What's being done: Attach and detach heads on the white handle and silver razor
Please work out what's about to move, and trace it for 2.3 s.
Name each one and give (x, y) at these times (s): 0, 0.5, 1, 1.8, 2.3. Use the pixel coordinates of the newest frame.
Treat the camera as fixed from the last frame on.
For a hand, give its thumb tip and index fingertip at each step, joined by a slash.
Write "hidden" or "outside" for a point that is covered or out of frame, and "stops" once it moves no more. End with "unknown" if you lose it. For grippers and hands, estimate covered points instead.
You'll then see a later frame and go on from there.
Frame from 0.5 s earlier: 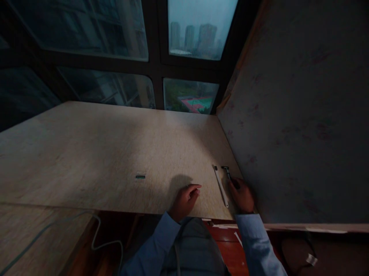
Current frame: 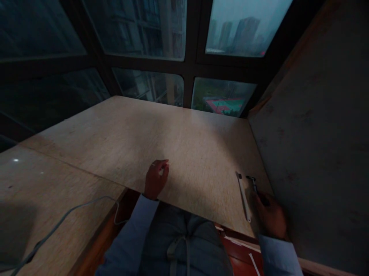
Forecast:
white toothbrush handle with dark head: (243, 196) (243, 196) (237, 189) (158, 161) (143, 166)
silver razor: (255, 189) (253, 189) (243, 188) (166, 161) (158, 162)
left hand: (168, 167)/(169, 162) (164, 170)/(159, 162) (168, 172)/(164, 165) (160, 170)/(159, 167) (152, 174)/(152, 172)
right hand: (255, 194)/(255, 194) (252, 195)/(255, 195) (239, 194)/(243, 192) (164, 165)/(166, 168) (159, 166)/(163, 171)

